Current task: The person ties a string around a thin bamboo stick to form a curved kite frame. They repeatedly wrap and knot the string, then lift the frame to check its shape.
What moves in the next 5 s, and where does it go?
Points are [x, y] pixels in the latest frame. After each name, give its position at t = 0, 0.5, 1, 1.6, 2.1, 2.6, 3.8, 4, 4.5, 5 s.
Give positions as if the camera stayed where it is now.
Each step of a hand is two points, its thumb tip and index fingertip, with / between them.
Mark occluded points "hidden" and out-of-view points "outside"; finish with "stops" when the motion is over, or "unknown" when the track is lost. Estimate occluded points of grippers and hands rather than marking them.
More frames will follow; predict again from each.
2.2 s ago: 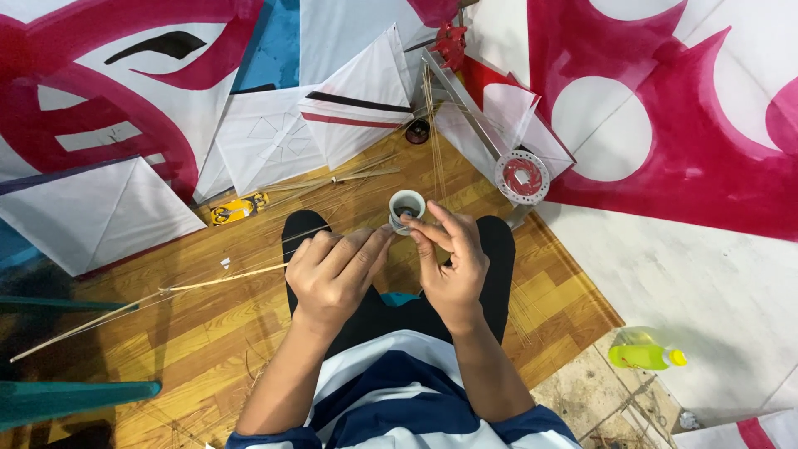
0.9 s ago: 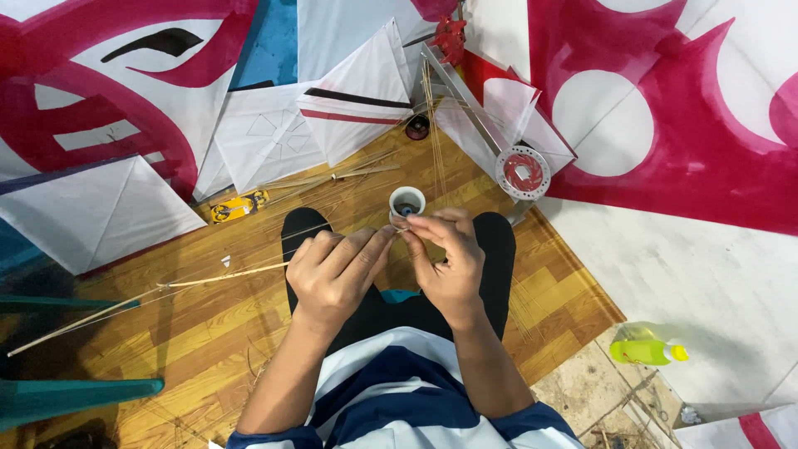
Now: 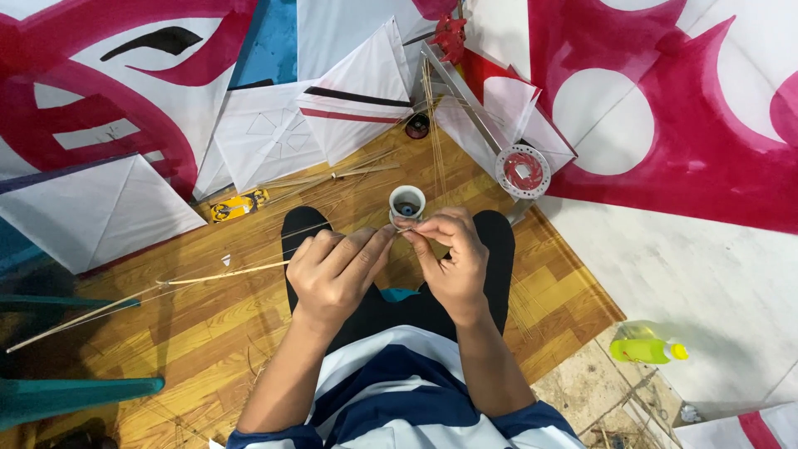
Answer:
bamboo kite frame with string: [166, 283] [169, 281] [167, 287] [156, 288] [148, 284] [145, 299] [159, 295] stops
right hand: [414, 228]/[422, 225] [411, 226]/[415, 224] [421, 224]/[423, 214] [409, 235]/[404, 232] [415, 225]/[414, 223] [403, 238]/[400, 238] [410, 226]/[424, 222] [406, 226]/[417, 213] [407, 227]/[411, 216] [400, 232]/[405, 218]

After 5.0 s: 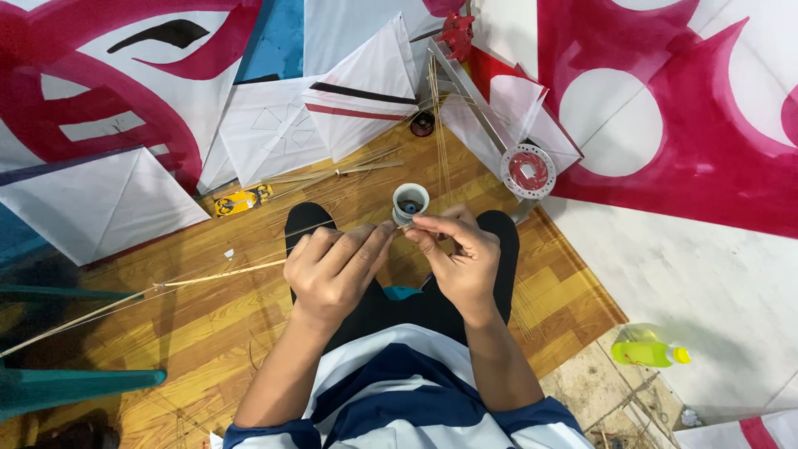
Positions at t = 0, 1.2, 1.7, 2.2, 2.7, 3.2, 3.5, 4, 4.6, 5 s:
bamboo kite frame with string: [162, 286] [162, 282] [161, 281] [164, 282] [162, 284] [164, 286] [172, 278] [173, 281] [300, 283] [293, 293]
left hand: [388, 227]/[389, 228] [390, 230]/[392, 229] [392, 230]/[392, 229] [390, 229]/[391, 231] [388, 230]/[388, 231] [385, 230]/[384, 228] [382, 225]/[382, 225] [384, 226]/[384, 225] [379, 256]/[385, 249] [322, 272]/[316, 258]
right hand: [406, 230]/[411, 216] [405, 232]/[405, 215] [400, 242]/[409, 204] [394, 249]/[405, 209] [394, 256]/[408, 227] [396, 253]/[395, 258] [401, 251]/[399, 254] [412, 231]/[397, 216] [424, 184]/[417, 178] [404, 210]/[398, 203]

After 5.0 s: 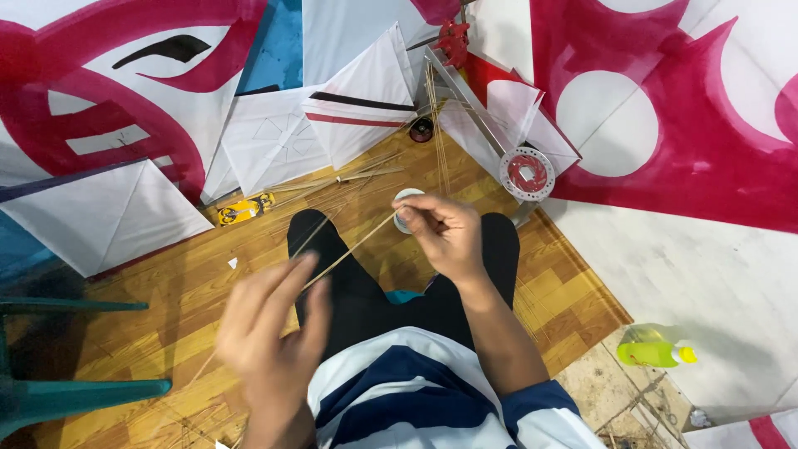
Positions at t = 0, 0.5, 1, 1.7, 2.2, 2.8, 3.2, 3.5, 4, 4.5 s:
bamboo kite frame with string: [293, 297] [294, 266] [295, 279] [258, 249] [197, 255] [153, 204] [175, 138] [154, 135] [210, 101] outside
left hand: [320, 275]/[314, 261] [360, 223]/[367, 207] [359, 220]/[363, 208] [322, 192]/[328, 183] [283, 145]/[291, 135] [358, 80]/[356, 57] [384, 8]/outside outside outside [336, 45]/[311, 6]
right hand: [400, 214]/[395, 207] [380, 238]/[379, 254] [382, 222]/[370, 217] [399, 253]/[381, 246] [454, 241]/[450, 221] [438, 240]/[451, 219] [448, 223]/[465, 206] [462, 208]/[494, 198] [463, 209]/[456, 211] [421, 229]/[411, 233]

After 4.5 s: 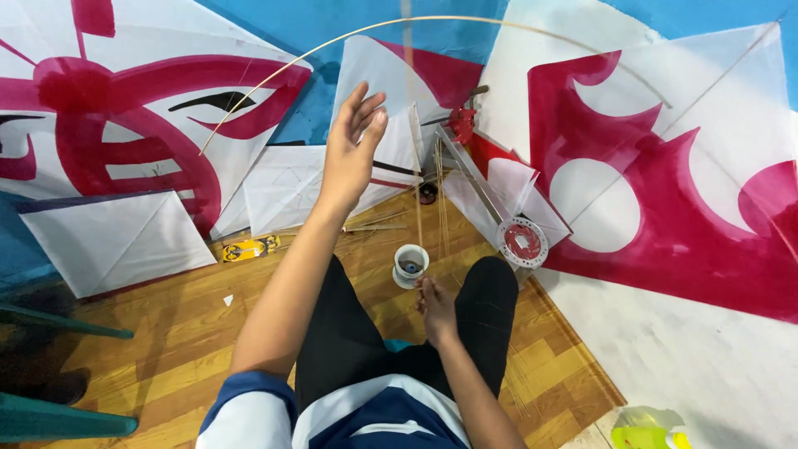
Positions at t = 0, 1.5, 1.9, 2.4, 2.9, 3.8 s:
bamboo kite frame with string: [408, 37] [381, 101] [383, 105] [393, 106] [384, 111] [397, 109]
left hand: [380, 114]/[363, 84] [394, 101]/[408, 96] [404, 103]/[414, 109] [400, 103]/[420, 109] [389, 105]/[416, 111] [403, 109]/[420, 100]
right hand: [426, 279]/[415, 282] [391, 299]/[382, 304] stops

